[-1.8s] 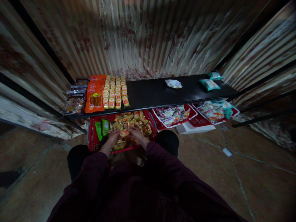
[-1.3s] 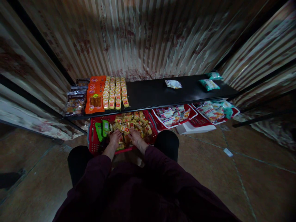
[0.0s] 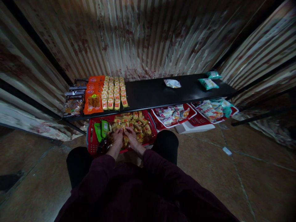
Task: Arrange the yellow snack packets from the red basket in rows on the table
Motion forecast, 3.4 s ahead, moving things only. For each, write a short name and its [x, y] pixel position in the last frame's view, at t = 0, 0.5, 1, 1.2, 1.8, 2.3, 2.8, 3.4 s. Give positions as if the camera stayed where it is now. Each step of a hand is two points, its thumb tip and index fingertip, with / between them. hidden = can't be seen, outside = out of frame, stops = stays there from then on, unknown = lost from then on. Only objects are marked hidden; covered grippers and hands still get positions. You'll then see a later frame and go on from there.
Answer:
yellow snack packet: [123, 129] [124, 130] [124, 130] [124, 130] [124, 130] [126, 128] [128, 126] [130, 118]
right hand: [125, 131]/[126, 128] [126, 130]/[125, 128] [127, 129]/[126, 126] [127, 129]/[126, 126] [126, 130]/[125, 126] [129, 130]/[125, 126] [131, 125]/[127, 125] [131, 120]/[129, 118]

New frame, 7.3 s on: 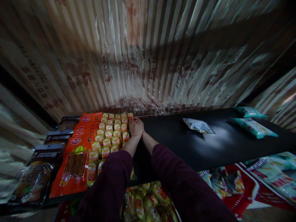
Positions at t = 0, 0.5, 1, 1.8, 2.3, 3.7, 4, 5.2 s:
yellow snack packet: [127, 168] [127, 168] [127, 168] [127, 168] [127, 168] [124, 158] [124, 158] [124, 150]
yellow snack packet: [113, 175] [113, 175] [113, 175] [113, 175] [113, 175] [113, 171] [113, 174] [113, 164]
yellow snack packet: [101, 173] [101, 173] [101, 173] [101, 173] [101, 173] [102, 169] [102, 170] [103, 167]

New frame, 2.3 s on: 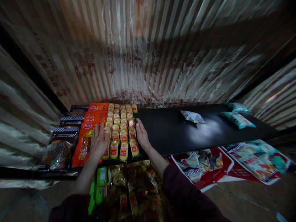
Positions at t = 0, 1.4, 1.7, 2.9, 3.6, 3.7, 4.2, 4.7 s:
yellow snack packet: [134, 147] [132, 139] [132, 139] [132, 133] [131, 130] stops
yellow snack packet: [124, 151] [124, 148] [124, 151] [123, 143] stops
yellow snack packet: [114, 150] [114, 146] [114, 148] [115, 145] stops
left hand: [106, 131]/[102, 124] [117, 155]/[113, 143] [116, 156]/[112, 144] [117, 155]/[111, 143] [117, 153]/[109, 141] [117, 153]/[107, 141] stops
right hand: [137, 124]/[136, 119] [121, 155]/[127, 137] [119, 161]/[127, 140] [121, 150]/[123, 137] [120, 148]/[122, 134] [120, 148]/[124, 133] stops

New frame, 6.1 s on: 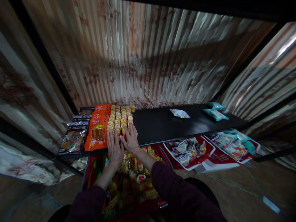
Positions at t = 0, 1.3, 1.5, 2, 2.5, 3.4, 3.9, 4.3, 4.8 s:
yellow snack packet: [124, 130] [131, 134] stops
yellow snack packet: [117, 131] [125, 135] stops
left hand: [121, 142]/[116, 132] [140, 154]/[134, 143] [141, 152]/[136, 142] [145, 160]/[140, 149] [156, 145]/[149, 137] [143, 165]/[142, 160] [126, 173]/[126, 169] [142, 188]/[143, 187] [148, 193]/[147, 197]
right hand: [122, 137]/[124, 127] [140, 147]/[136, 141] [142, 148]/[138, 142] [146, 153]/[141, 147] [157, 140]/[151, 136] [149, 152]/[143, 149] [151, 165]/[146, 162] [152, 170]/[147, 168] [156, 174]/[148, 167]

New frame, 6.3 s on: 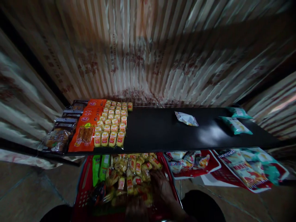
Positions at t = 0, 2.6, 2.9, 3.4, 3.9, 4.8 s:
left hand: [141, 208]/[142, 200] [130, 174]/[127, 165] [134, 176]/[130, 165] [131, 171]/[128, 166] [129, 176]/[129, 167] [132, 172]/[130, 164]
right hand: [156, 181]/[149, 175] [143, 166]/[143, 158] [138, 170]/[137, 163] [135, 179]/[133, 165] [135, 170]/[133, 157] [134, 171]/[131, 160]

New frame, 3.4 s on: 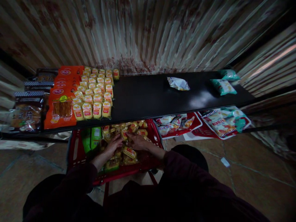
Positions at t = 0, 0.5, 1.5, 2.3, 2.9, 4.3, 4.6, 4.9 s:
right hand: [127, 144]/[125, 133] [127, 137]/[124, 127] [125, 138]/[122, 129] [126, 139]/[121, 134] [124, 140]/[122, 133] [124, 141]/[120, 134] [126, 140]/[121, 132] [127, 140]/[121, 131]

